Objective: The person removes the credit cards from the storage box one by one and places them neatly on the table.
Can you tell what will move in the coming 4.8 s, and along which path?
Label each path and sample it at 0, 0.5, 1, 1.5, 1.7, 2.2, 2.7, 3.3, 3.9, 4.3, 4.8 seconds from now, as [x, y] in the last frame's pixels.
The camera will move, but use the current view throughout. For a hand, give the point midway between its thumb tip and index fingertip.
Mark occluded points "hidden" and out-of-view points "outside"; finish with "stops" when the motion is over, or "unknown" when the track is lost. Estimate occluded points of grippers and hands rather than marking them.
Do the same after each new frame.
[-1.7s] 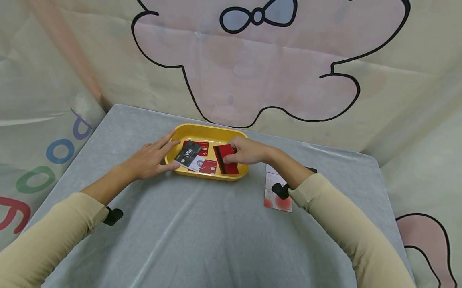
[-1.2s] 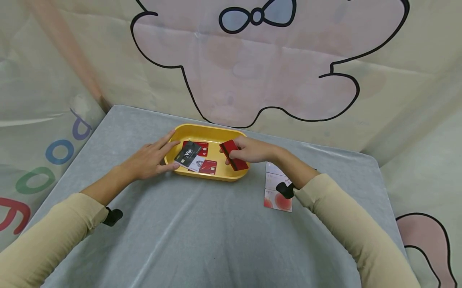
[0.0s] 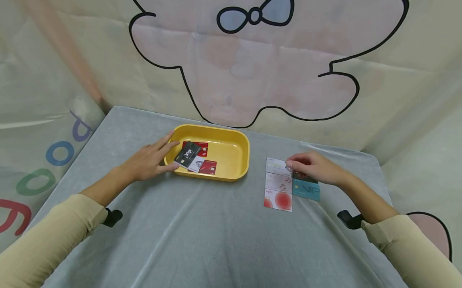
pink card with red circles and red back: [300, 170] [300, 180] [305, 194] [307, 201] [307, 203] [307, 204] [306, 205] stops
right hand: [290, 167] [299, 182] [305, 197] [307, 204] [306, 205] [306, 207] [306, 209] [307, 210] [306, 209] [306, 179] [262, 145]

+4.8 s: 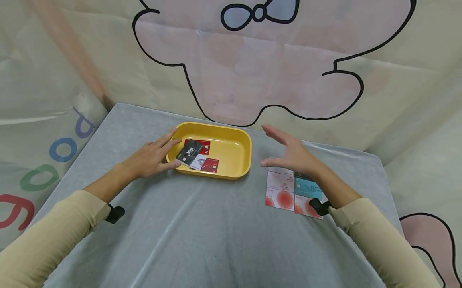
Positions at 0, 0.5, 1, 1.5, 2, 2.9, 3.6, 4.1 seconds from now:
right hand: [264, 143] [228, 135] [206, 128] [195, 128] [191, 130] [186, 140] [196, 144] [205, 138]

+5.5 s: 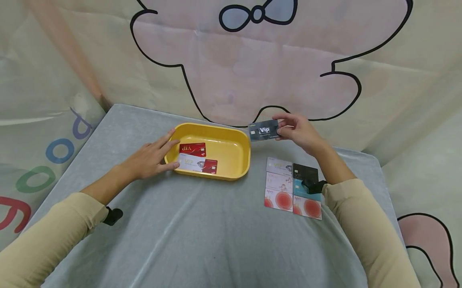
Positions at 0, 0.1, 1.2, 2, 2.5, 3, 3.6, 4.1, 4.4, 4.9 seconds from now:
black VIP card: [264, 130] [269, 131] [283, 149] [280, 152] stops
right hand: [279, 124] [283, 126] [297, 146] [293, 150] [293, 150] [291, 151] [291, 146] [263, 123] [242, 120] [217, 134]

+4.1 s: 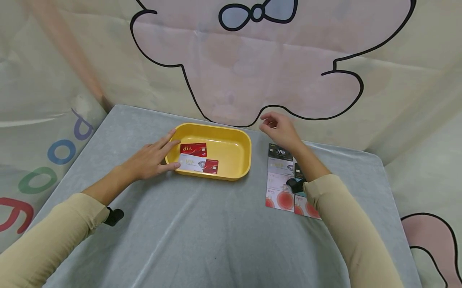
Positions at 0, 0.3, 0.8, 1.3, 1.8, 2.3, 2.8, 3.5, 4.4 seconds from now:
right hand: [264, 123] [242, 119] [218, 134] [201, 142] [192, 149] [190, 150] [188, 153] [187, 156] [189, 169]

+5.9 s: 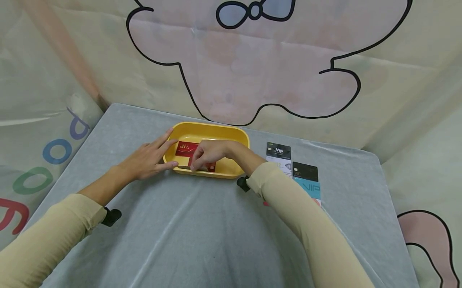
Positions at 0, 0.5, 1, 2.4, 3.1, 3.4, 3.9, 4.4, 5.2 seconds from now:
white card with diamond picture: [191, 167] [200, 163] [215, 149] [278, 132] [292, 148] [297, 145] [304, 148] [308, 151] [306, 154]
right hand: [195, 170] [204, 160] [220, 145] [288, 129] [304, 137] [309, 135] [315, 143] [321, 148] [318, 153]

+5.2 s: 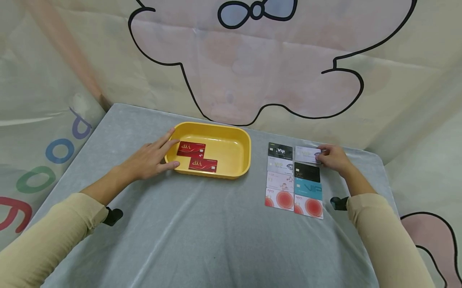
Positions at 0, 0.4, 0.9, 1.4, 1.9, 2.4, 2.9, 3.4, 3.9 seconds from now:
right hand: [320, 153] [320, 154] [316, 155] [312, 155] [312, 156] [303, 133] [262, 114] [219, 130] [203, 144]

